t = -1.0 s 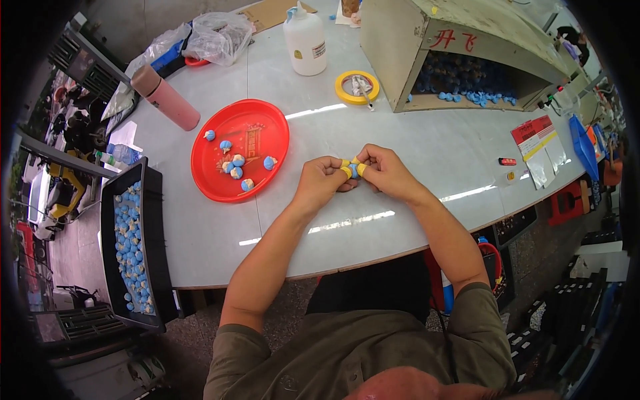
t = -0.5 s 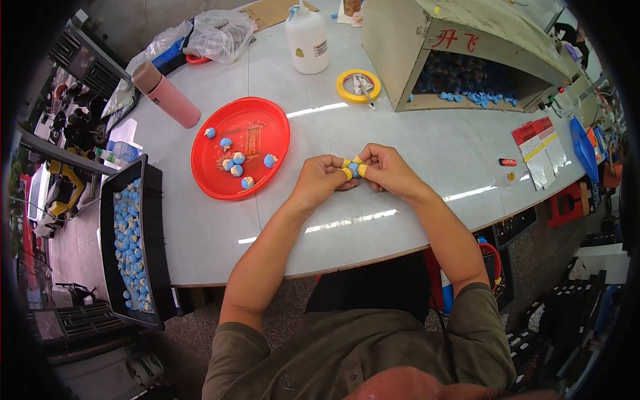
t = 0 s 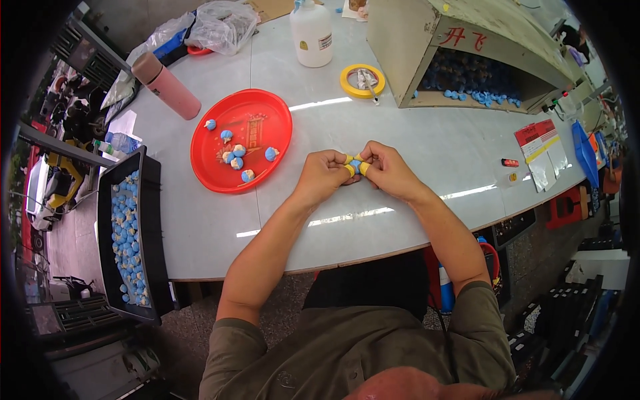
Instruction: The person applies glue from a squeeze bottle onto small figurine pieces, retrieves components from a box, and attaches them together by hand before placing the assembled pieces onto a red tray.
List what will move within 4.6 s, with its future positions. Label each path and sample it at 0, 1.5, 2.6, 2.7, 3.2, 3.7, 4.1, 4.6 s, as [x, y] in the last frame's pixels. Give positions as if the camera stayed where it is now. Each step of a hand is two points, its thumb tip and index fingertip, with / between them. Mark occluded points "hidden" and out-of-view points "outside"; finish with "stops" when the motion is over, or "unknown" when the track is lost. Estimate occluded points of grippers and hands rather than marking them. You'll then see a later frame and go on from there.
blue and cream figurine: [356, 165] [356, 163] [356, 161] [357, 160] [356, 163] [356, 160] [357, 160] [312, 127]
right hand: [366, 169]/[362, 163] [364, 165]/[361, 160] [366, 163]/[361, 157] [366, 162]/[361, 157] [366, 167]/[362, 161] [364, 161]/[361, 158] [365, 159]/[361, 160] [377, 146]/[372, 138]

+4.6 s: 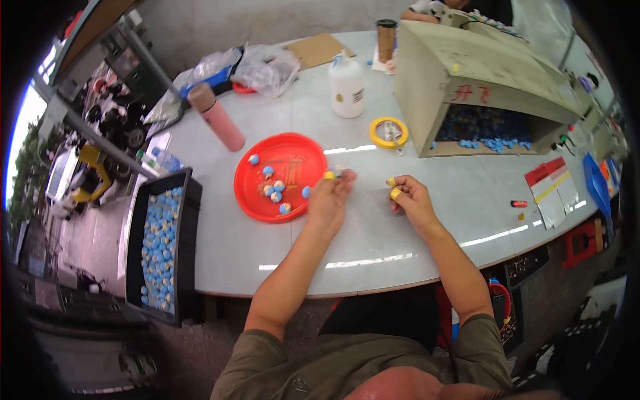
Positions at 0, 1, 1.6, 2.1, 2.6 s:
blue and cream figurine: [338, 173] [274, 172] stops
blue and cream figurine: hidden hidden [398, 190] [361, 201] [372, 212]
small clear glue squeeze bottle: [521, 216] [521, 216] [521, 216] [521, 216] [508, 208]
left hand: [330, 174]/[340, 171] [328, 185]/[341, 182] [377, 201]/[374, 193] [363, 198]/[364, 192] [375, 212]/[378, 205]
right hand: [392, 191]/[388, 185] [449, 122]/[445, 106] [399, 194]/[412, 184] [441, 213]/[457, 201] [500, 206]/[508, 204]

